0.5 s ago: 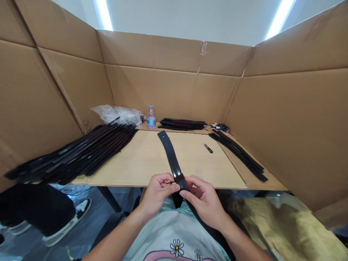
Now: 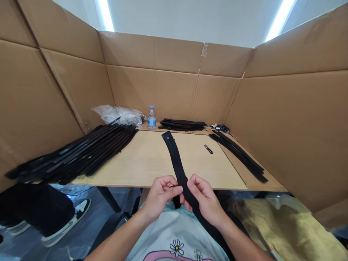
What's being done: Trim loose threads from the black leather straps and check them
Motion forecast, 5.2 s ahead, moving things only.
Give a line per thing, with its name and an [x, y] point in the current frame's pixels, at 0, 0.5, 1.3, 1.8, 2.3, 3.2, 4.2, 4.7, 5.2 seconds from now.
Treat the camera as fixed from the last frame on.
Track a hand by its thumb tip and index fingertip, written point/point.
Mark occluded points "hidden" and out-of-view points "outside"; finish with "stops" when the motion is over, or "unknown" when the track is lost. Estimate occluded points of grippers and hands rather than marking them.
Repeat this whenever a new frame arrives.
black leather strap: [184, 184] [185, 184] [176, 182] [175, 183] [175, 184] [177, 176] [181, 181] [182, 183] [180, 181]
left hand: [184, 188]/[177, 191] [184, 185]/[176, 192] [182, 191]/[177, 183] [177, 187]/[171, 186] [177, 190]/[167, 192] [182, 185]/[169, 183] [184, 188]/[175, 190] [185, 186]/[173, 192] [178, 178]/[169, 185]
right hand: [188, 181]/[190, 192] [188, 178]/[190, 191] [181, 195]/[176, 183] [179, 203]/[179, 177] [182, 203]/[176, 177] [181, 189]/[176, 178] [182, 194]/[189, 193] [187, 177]/[180, 203] [183, 186]/[175, 191]

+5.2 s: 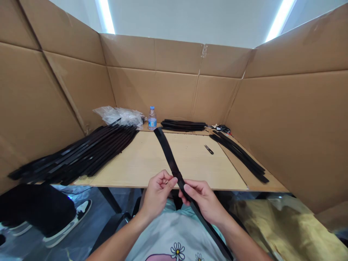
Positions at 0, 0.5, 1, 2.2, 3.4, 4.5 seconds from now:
left hand: [179, 178]/[170, 186] [182, 183]/[175, 190] [186, 190]/[179, 186] [187, 194]/[183, 186] [189, 197]/[185, 191] [180, 181]/[172, 188]
right hand: [184, 186]/[176, 191] [180, 191]/[190, 190] [187, 183]/[184, 181] [180, 202]/[180, 176] [186, 180]/[183, 194] [186, 182]/[178, 191]

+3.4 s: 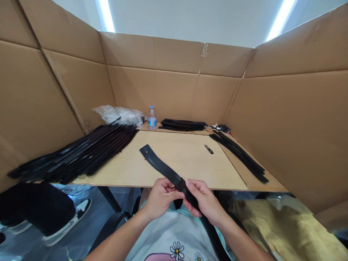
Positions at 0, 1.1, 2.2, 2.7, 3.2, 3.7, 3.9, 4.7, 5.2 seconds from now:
black leather strap: [183, 187] [181, 178] [181, 179] [179, 183] [178, 180] [178, 182] [180, 186] [180, 184] [180, 187]
left hand: [189, 196]/[185, 190] [180, 180]/[172, 187] [182, 182]/[172, 185] [187, 194]/[180, 187] [184, 188]/[170, 187] [188, 191]/[177, 188] [189, 196]/[180, 192] [184, 190]/[176, 192] [187, 200]/[184, 194]
right hand: [186, 179]/[183, 194] [186, 181]/[178, 190] [184, 185]/[188, 190] [181, 192]/[184, 193] [186, 184]/[187, 192] [181, 194]/[178, 185] [181, 202]/[182, 192] [188, 194]/[190, 193] [185, 197]/[176, 185]

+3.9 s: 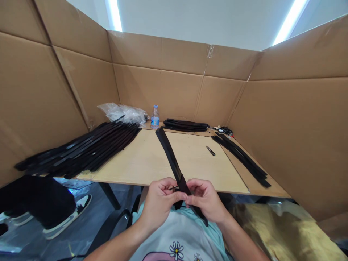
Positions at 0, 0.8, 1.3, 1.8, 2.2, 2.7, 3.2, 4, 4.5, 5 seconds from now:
black leather strap: [183, 186] [183, 184] [182, 187] [186, 189] [182, 182] [176, 183] [165, 175] [165, 175] [164, 172] [163, 170]
left hand: [191, 196]/[182, 192] [187, 190]/[179, 192] [189, 200]/[186, 194] [194, 200]/[191, 193] [186, 186]/[180, 190] [178, 188]/[171, 192] [168, 179]/[162, 185] [168, 179]/[160, 185] [166, 174]/[158, 182] [165, 173]/[155, 182]
right hand: [183, 202]/[184, 192] [190, 194]/[192, 193] [188, 197]/[178, 184] [189, 183]/[187, 203] [190, 184]/[179, 193] [170, 223]/[172, 221] [176, 221]/[173, 223] unknown

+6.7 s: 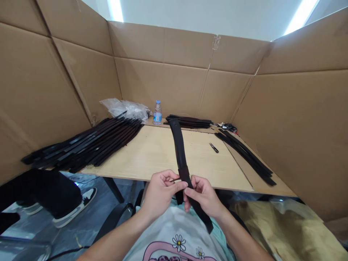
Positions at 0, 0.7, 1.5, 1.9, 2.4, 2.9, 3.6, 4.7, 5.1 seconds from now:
black leather strap: [185, 176] [182, 173] [188, 177] [188, 179] [185, 174] [182, 178] [181, 173] [179, 169] [178, 169]
left hand: [188, 183]/[178, 184] [188, 184]/[173, 180] [192, 184]/[184, 186] [191, 184]/[182, 188] [187, 176]/[177, 180] [192, 192]/[185, 185] [188, 183]/[180, 182] [183, 172]/[172, 179] [187, 177]/[180, 177]
right hand: [185, 188]/[193, 190] [188, 182]/[185, 178] [194, 176]/[189, 189] [193, 173]/[189, 193] [190, 178]/[182, 182] [185, 189]/[190, 190] [182, 189]/[187, 188] [188, 180]/[186, 183] [181, 189]/[186, 186]

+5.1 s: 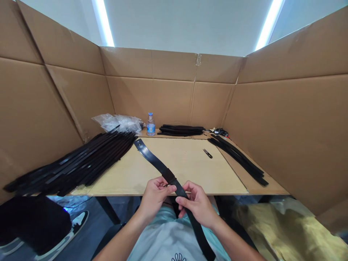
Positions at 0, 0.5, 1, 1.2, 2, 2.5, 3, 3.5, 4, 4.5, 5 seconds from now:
black leather strap: [171, 179] [169, 179] [175, 180] [174, 180] [178, 182] [180, 185] [173, 180] [172, 184] [170, 177] stops
left hand: [180, 187]/[174, 187] [180, 190]/[174, 186] [181, 190]/[171, 194] [182, 191]/[174, 191] [185, 192]/[184, 196] [186, 192]/[181, 197] [175, 186]/[171, 192] [181, 200]/[177, 192] [175, 184]/[166, 189] [179, 188]/[178, 189] [176, 185]/[175, 194]
right hand: [175, 200]/[181, 196] [178, 195]/[175, 187] [178, 201]/[189, 197] [180, 196]/[186, 194] [184, 185]/[182, 199] [184, 185]/[183, 199] [186, 184]/[175, 205] [180, 206]/[183, 203] [182, 195]/[183, 192] [178, 201]/[182, 194] [182, 195]/[181, 189]

